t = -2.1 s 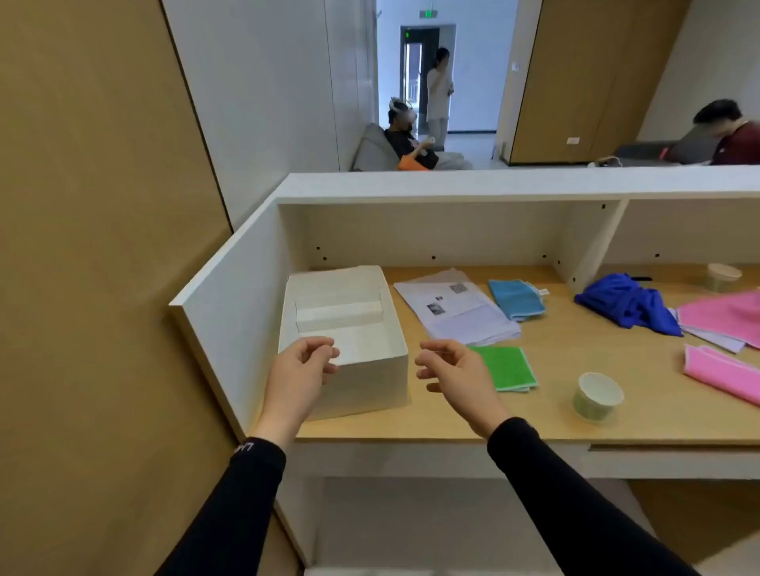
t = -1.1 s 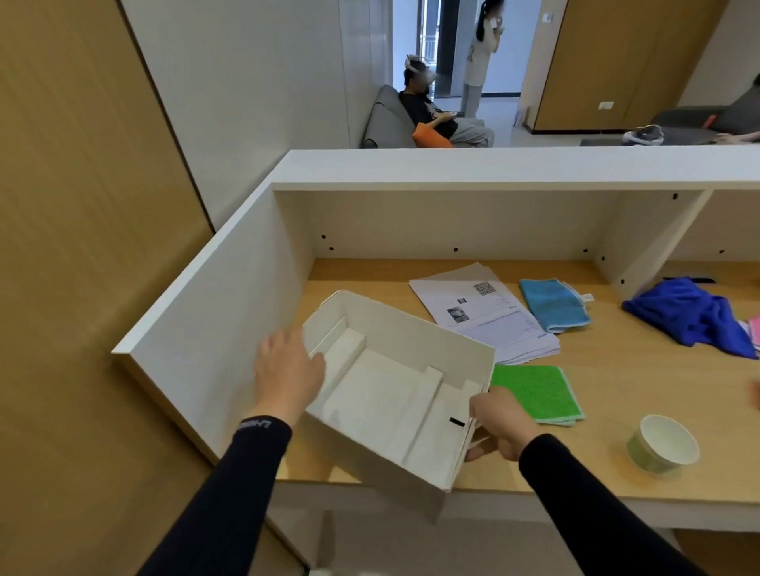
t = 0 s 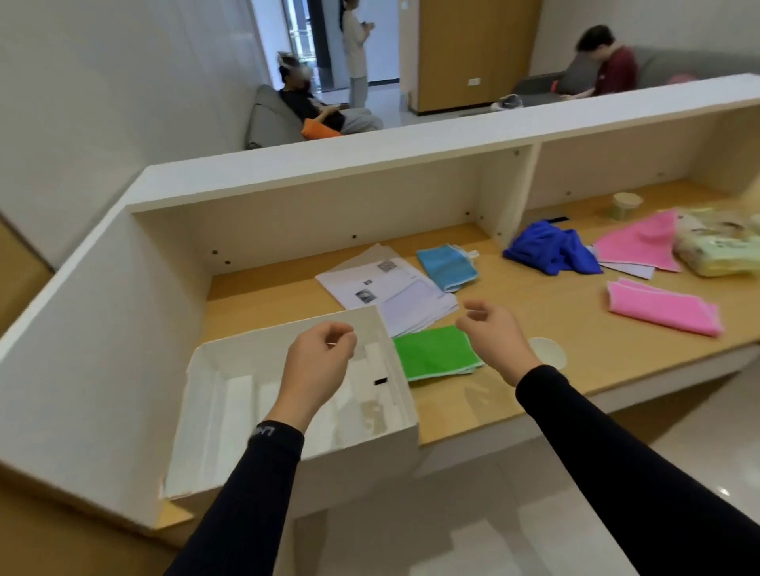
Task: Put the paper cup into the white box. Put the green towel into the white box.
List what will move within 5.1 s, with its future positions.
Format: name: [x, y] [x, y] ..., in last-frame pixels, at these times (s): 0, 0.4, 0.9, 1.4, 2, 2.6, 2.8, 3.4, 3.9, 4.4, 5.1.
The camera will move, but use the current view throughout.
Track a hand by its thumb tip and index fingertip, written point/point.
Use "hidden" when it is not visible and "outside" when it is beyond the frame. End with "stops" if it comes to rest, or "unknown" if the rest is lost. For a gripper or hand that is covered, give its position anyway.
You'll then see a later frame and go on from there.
paper cup: [547, 355] [547, 355] [535, 352] [389, 269] [290, 421] [298, 444] stops
green towel: [435, 353] [435, 353] [435, 353] [435, 353] [435, 353] [435, 353] [435, 353] [439, 347] [441, 351] [446, 285] [295, 351]
left hand: [350, 332]/[357, 331] [529, 327]/[526, 325] [525, 353]/[516, 347] [354, 262]/[371, 269] [264, 419]/[262, 428] [288, 329]/[288, 338] [345, 271]/[353, 274] [420, 349]/[395, 349] [421, 351]/[414, 346] [418, 281]/[412, 273] [244, 356]/[241, 356]
right hand: [459, 319]/[462, 303] [604, 334]/[606, 324] [560, 343]/[541, 338] [402, 253]/[400, 258] [310, 396]/[299, 408] [325, 359]/[316, 357] [381, 294]/[371, 288] [466, 333]/[470, 327] [461, 345]/[453, 345] [467, 277]/[463, 275] [332, 327]/[330, 325]

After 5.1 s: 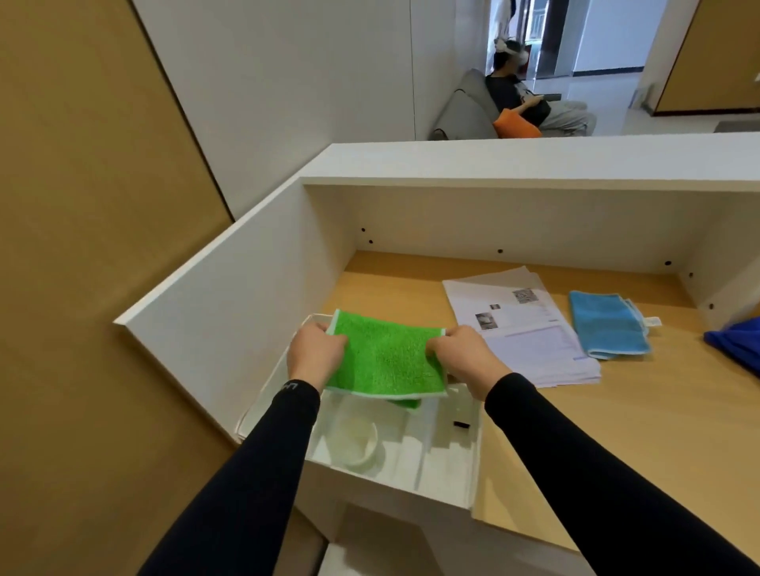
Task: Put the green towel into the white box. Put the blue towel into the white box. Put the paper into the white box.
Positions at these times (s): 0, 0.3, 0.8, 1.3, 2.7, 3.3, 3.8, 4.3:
green towel: [387, 357] [388, 391] stops
light blue towel: [608, 324] [608, 324] [608, 324] [608, 324] [611, 306] [409, 297] [376, 394] [390, 390]
left hand: [343, 341]/[340, 341] [342, 374]/[340, 372] [405, 286]/[410, 291] [560, 282]/[569, 287] [603, 293]/[589, 267] [365, 260]/[367, 244] [326, 362]/[332, 355] [424, 269]/[423, 267]
right hand: [431, 350]/[430, 346] [416, 377]/[415, 384] [463, 299]/[458, 303] [636, 308]/[630, 305] [637, 302]/[627, 312] [462, 287]/[452, 284] [422, 372]/[419, 374] [508, 301]/[501, 299]

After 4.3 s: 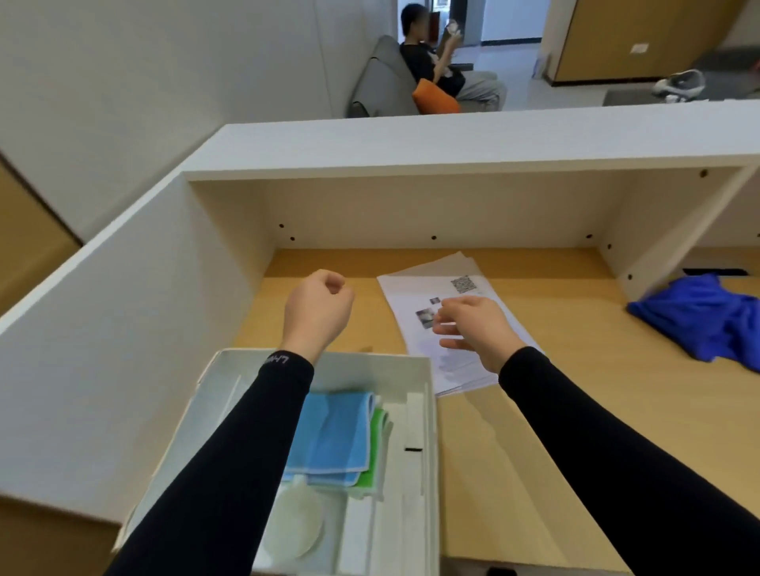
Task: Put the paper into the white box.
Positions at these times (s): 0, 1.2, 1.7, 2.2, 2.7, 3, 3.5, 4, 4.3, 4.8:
white box: [303, 469] [303, 469] [303, 469] [303, 469] [303, 469] [303, 469] [303, 469] [296, 470] [303, 469] [445, 445]
stack of printed paper: [449, 323] [467, 331] [487, 313] [402, 316] [268, 429] [318, 447] [322, 445] [293, 450] [305, 453] [446, 420]
left hand: [346, 284]/[345, 279] [422, 329]/[420, 333] [462, 289]/[458, 277] [361, 321]/[357, 307] [249, 510]/[260, 501] [310, 514]/[318, 531] [162, 409]/[148, 428] [158, 427]/[165, 457] [188, 418]/[189, 435] [331, 364]/[326, 401]
right hand: [444, 310]/[437, 308] [510, 315]/[506, 319] [514, 309]/[509, 318] [444, 280]/[449, 280] [309, 351]/[307, 346] [333, 369]/[324, 362] [379, 336]/[378, 319] [411, 417]/[426, 427] [431, 481]/[413, 476] [638, 483]/[608, 472]

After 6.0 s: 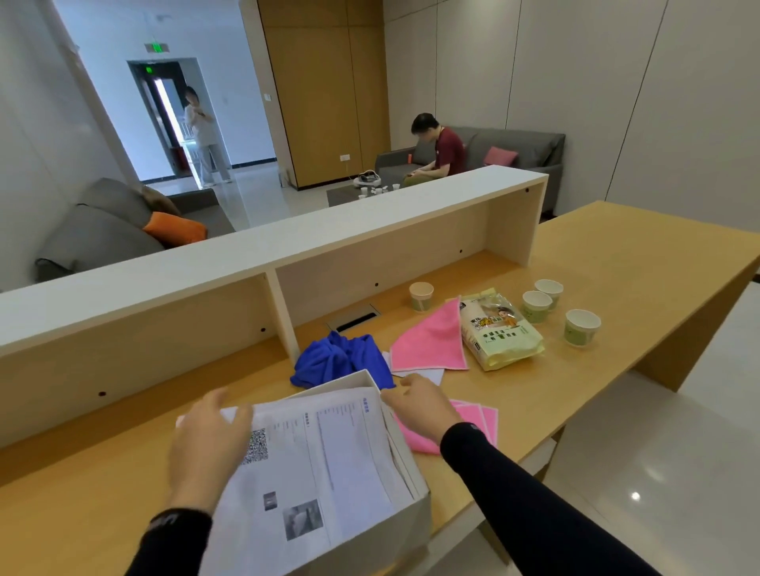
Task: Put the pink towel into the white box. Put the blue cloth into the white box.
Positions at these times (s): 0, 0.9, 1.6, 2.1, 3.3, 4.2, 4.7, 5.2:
white box: [315, 493] [300, 497] stops
stack of printed paper: [303, 481] [287, 458] stops
folded pink towel: [457, 425] [457, 425] [451, 421] [443, 367] [332, 475] stops
dark blue cloth: [341, 360] [341, 360] [341, 360] [341, 360] [341, 360] [345, 369] [337, 342] [276, 354]
left hand: [245, 404]/[224, 392] [431, 384]/[429, 391] [414, 407]/[407, 413] [429, 384]/[422, 391] [238, 388]/[229, 389] [328, 342]/[324, 358] [334, 316]/[329, 315] [261, 317]/[267, 313]
right hand: [387, 393]/[398, 390] [496, 395]/[505, 391] [481, 396]/[478, 394] [466, 330]/[462, 331] [332, 359]/[337, 360] [354, 338]/[359, 339] [338, 311]/[334, 318] [271, 307]/[273, 325]

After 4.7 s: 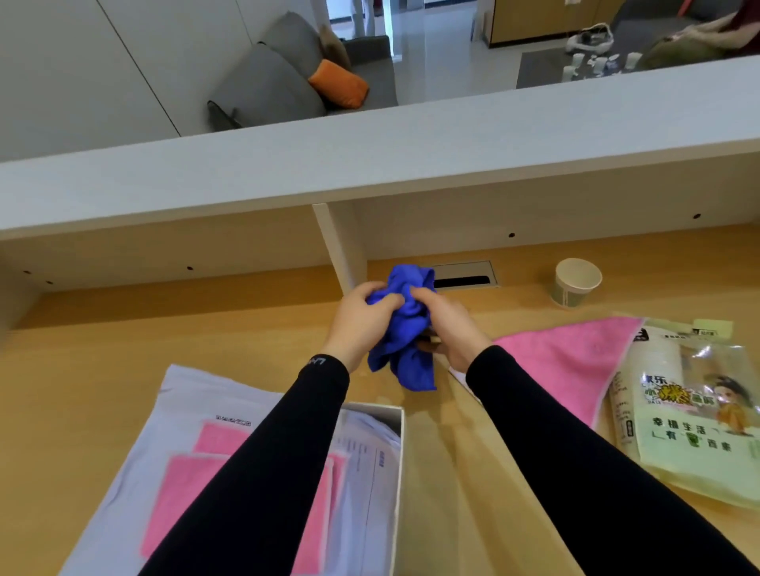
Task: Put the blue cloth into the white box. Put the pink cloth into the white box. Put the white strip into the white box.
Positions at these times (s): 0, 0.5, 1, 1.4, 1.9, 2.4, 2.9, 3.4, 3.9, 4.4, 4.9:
dark blue cloth: [403, 323] [268, 350] [258, 480] [216, 482] stops
triangular pink cloth: [574, 360] [574, 360] [574, 360] [574, 360] [574, 360] [545, 373] [550, 320] [374, 372] [265, 498] [249, 496] [249, 496]
left hand: [399, 297]/[397, 289] [182, 341]/[195, 337] [167, 513]/[165, 477] [346, 358]/[341, 332] [541, 342]/[518, 330] [502, 364]/[503, 368] [514, 285]/[532, 282] [296, 352]/[298, 367] [142, 560]/[86, 519] [322, 416]/[292, 369] [478, 347]/[451, 331]
right hand: [410, 290]/[401, 297] [204, 328]/[206, 357] [209, 511]/[231, 525] [426, 368]/[425, 370] [654, 332]/[644, 333] [593, 339]/[587, 322] [611, 291]/[617, 280] [452, 309]/[445, 307] [339, 513]/[333, 512] [505, 423]/[508, 401] [565, 389]/[568, 392]

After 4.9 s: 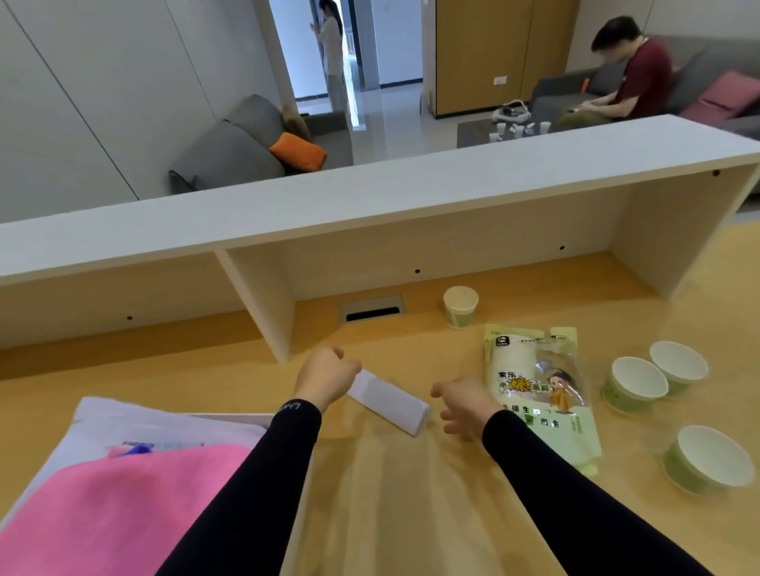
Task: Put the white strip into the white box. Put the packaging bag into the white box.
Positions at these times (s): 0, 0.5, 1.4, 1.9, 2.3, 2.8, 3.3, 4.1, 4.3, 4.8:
white strip: [388, 400] [392, 404] [275, 362] [135, 570] outside outside stops
light green packaging bag: [538, 393] [538, 393] [538, 393] [538, 393] [538, 393] [538, 393] [542, 397] [533, 351] [483, 330] [140, 471]
left hand: [356, 360]/[341, 350] [360, 377]/[354, 381] [211, 376]/[207, 356] outside/[51, 552] [169, 501]/[158, 465] [462, 400]/[444, 384] [518, 412]/[466, 410] [533, 396]/[482, 358] [487, 380]/[428, 342] [105, 559]/[70, 522]
right hand: [432, 391]/[438, 393] [414, 412]/[434, 406] [335, 349]/[331, 325] [188, 527]/[200, 517] [304, 461]/[324, 422] [585, 393]/[581, 371] [573, 399]/[566, 405] [542, 362]/[541, 353] [491, 343]/[489, 331] [150, 487]/[180, 426]

